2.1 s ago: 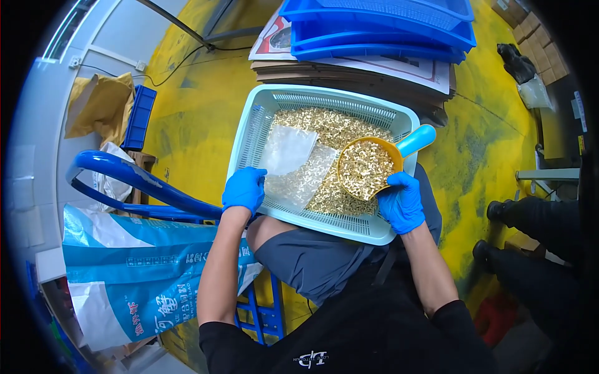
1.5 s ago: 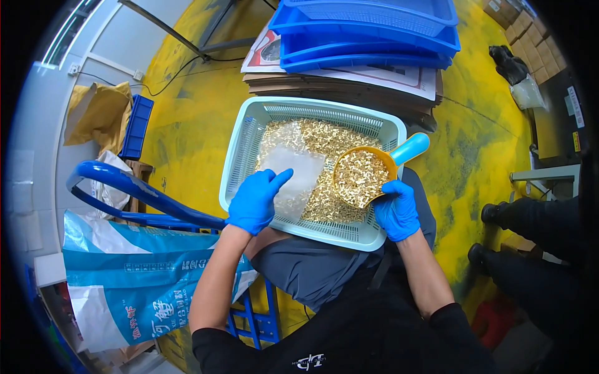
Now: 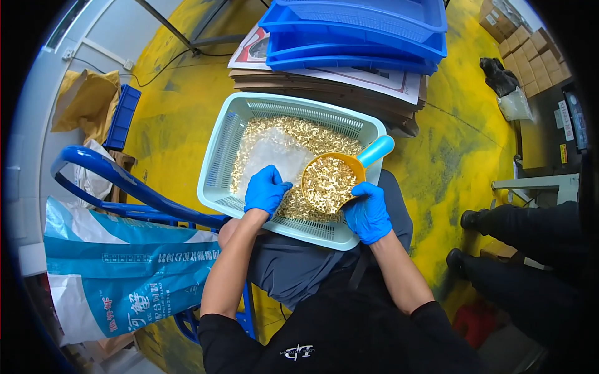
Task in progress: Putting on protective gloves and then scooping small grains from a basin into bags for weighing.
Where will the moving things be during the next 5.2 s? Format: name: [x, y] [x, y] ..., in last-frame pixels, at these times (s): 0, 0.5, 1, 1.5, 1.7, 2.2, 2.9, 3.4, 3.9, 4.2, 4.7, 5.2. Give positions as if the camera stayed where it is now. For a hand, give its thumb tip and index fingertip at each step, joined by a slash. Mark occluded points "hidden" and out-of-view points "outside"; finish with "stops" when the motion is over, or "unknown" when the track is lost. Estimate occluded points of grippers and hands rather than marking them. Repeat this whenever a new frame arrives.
yellow scoop with blue handle: [332, 182] [324, 183] [315, 188] [315, 192] [315, 195] [320, 199] [328, 205] [328, 190] [340, 175] [345, 163] [339, 155] [321, 155]
small clear plastic bag: [281, 161] [273, 172] [274, 167] [287, 155] [286, 155] [291, 158] [300, 158] [297, 151] [311, 157] stops
left hand: [288, 183]/[276, 186] [287, 195]/[282, 199] [291, 193]/[284, 195] [286, 179]/[286, 175] [284, 180]/[283, 180] [291, 185]/[288, 185] [304, 194]/[306, 182] [294, 183]/[293, 180] [308, 186]/[306, 184] [317, 179]/[316, 179] [316, 176]/[315, 176] [309, 175]/[309, 174]
right hand: [356, 189]/[342, 171] [347, 187]/[333, 171] [335, 190]/[325, 175] [331, 196]/[322, 175] [329, 201]/[322, 175] [331, 206]/[324, 177] [348, 208]/[329, 185] [344, 192]/[335, 168] [338, 158]/[343, 155] [337, 141]/[344, 145] [318, 135]/[337, 141] [298, 139]/[323, 143]

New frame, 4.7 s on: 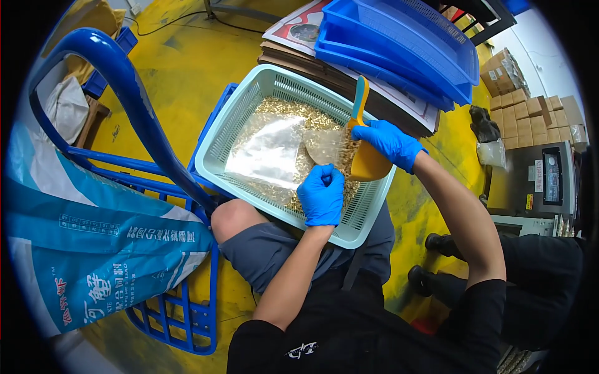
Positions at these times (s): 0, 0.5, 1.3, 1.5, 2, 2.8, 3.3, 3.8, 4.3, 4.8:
yellow scoop with blue handle: [368, 156] [354, 152] [341, 152] [348, 151] [373, 135] [368, 143] stops
small clear plastic bag: [327, 150] [322, 153] [312, 153] [316, 151] [319, 153] [319, 155] [327, 152] [322, 158] [321, 153] [315, 155]
left hand: [335, 171]/[334, 170] [327, 168]/[326, 167] [323, 168]/[322, 169] [321, 168]/[319, 168] [313, 170]/[310, 169] [307, 171]/[304, 171] [325, 169]/[334, 161] [323, 180]/[324, 165] [316, 182]/[335, 174] [299, 130]/[275, 122]
right hand: [353, 132]/[361, 143] [334, 130]/[349, 140] [311, 139]/[343, 134] [315, 134]/[347, 130] [372, 129]/[379, 116] [330, 156]/[336, 166] [335, 159]/[336, 170] [339, 159]/[334, 171] [327, 164]/[329, 185] [320, 169]/[317, 188]

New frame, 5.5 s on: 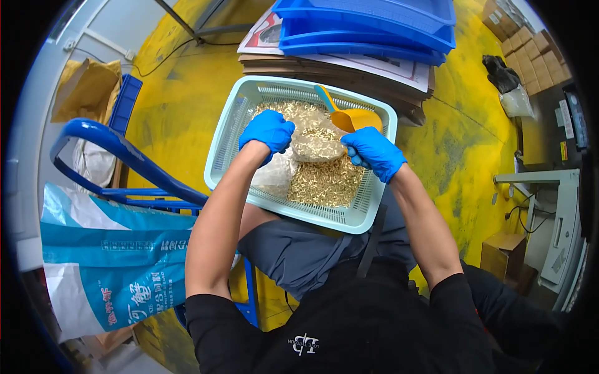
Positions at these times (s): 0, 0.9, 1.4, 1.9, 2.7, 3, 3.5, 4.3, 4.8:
small clear plastic bag: [316, 142] [314, 141] [313, 142] [316, 140] [318, 142] [317, 142] [320, 148] [309, 142] [302, 144]
left hand: [290, 128]/[282, 139] [329, 202]/[302, 173] [332, 189]/[315, 172] [309, 170]/[305, 173] [314, 128]/[301, 135] [301, 133]/[296, 127] [315, 128]/[308, 124] [278, 140]/[275, 149] [276, 147]/[269, 154]
right hand: [345, 139]/[346, 152] [342, 141]/[347, 157] [336, 142]/[342, 158] [335, 144]/[340, 159] [332, 148]/[336, 165] [331, 148]/[336, 163] [332, 147]/[339, 160] [332, 135]/[338, 141] [324, 145]/[328, 157]

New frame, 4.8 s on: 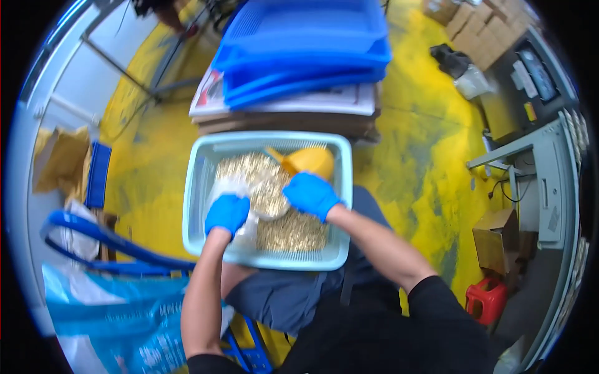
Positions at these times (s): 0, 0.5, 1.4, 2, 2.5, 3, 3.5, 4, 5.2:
small clear plastic bag: [268, 194] [276, 193] [277, 192] [282, 188] [275, 194] [272, 193] [272, 196] [288, 172] hidden
lavender-blue mesh basket: [307, 22] [307, 22] outside outside [411, 40] [482, 179] [460, 196] hidden [239, 160]
left hand: [245, 202]/[240, 209] [253, 201]/[247, 208] [277, 212]/[263, 200] [280, 190]/[271, 193] [282, 198]/[260, 199] [261, 186]/[243, 199] [267, 185]/[252, 199] [283, 185]/[281, 184] [147, 231]/[183, 197]
right hand: [288, 192]/[295, 201] [318, 110]/[327, 118] [442, 33]/[451, 29] [403, 43]/[400, 35] [472, 118]/[479, 112] [468, 237]/[472, 236] [465, 253]/[468, 250] [525, 186]/[530, 180] [434, 208]/[438, 202]

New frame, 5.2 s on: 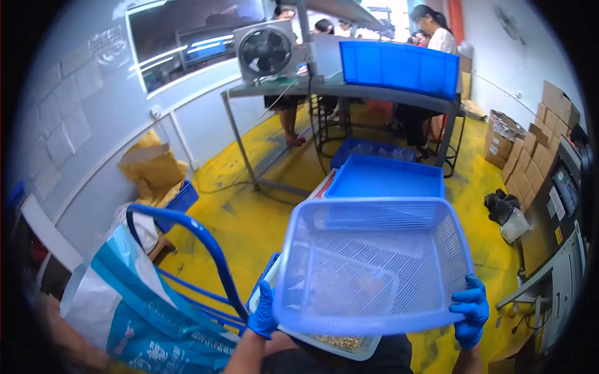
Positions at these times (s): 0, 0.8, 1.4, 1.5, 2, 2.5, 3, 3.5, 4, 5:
small clear plastic bag: hidden [300, 289] [300, 289] [300, 289] [300, 289] [300, 289] [300, 289] [347, 303] [340, 301] [347, 313]
lavender-blue mesh basket: [373, 266] [90, 371] outside outside outside outside stops
right hand: [452, 313]/[455, 309] [249, 240]/[244, 204] [208, 231]/[214, 212] [208, 228]/[211, 210] [198, 223]/[197, 207] [203, 214]/[211, 202] [252, 241]/[259, 232] [353, 291]/[359, 289] [358, 300]/[353, 293] [353, 316]/[352, 310]

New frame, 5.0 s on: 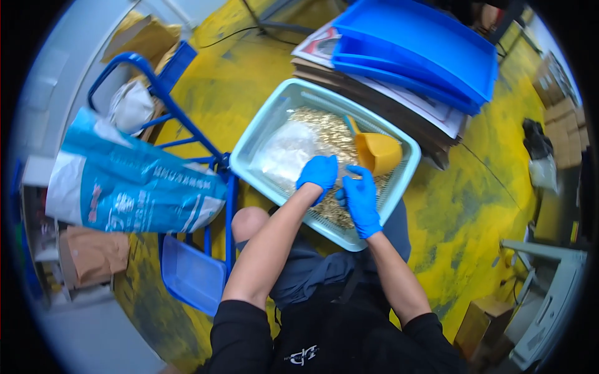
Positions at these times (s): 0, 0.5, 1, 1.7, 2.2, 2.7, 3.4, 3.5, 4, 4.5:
small clear plastic bag: [339, 175] [300, 170] [152, 257] [175, 265] [183, 276] [180, 260] [185, 244] [187, 241] [187, 244] [192, 237]
lavender-blue mesh basket: [193, 275] [193, 275] [193, 275] [193, 275] [200, 272] [200, 279] [190, 269] [190, 267] [188, 269] [192, 262]
left hand: [336, 158]/[330, 168] [304, 144]/[305, 158] [148, 256]/[154, 257] [177, 270]/[183, 273] [185, 281]/[190, 285] [182, 266]/[188, 270] [191, 246]/[194, 251] [193, 242]/[194, 247] [191, 243]/[192, 247] [179, 232]/[191, 235]
right hand: [345, 180]/[346, 172] [361, 198]/[361, 190] [370, 200]/[368, 193] [267, 215]/[264, 208] [226, 266]/[227, 256] [213, 297]/[223, 300] [212, 256]/[218, 263] [212, 255]/[215, 263] [213, 254]/[216, 260] [214, 254]/[218, 250]

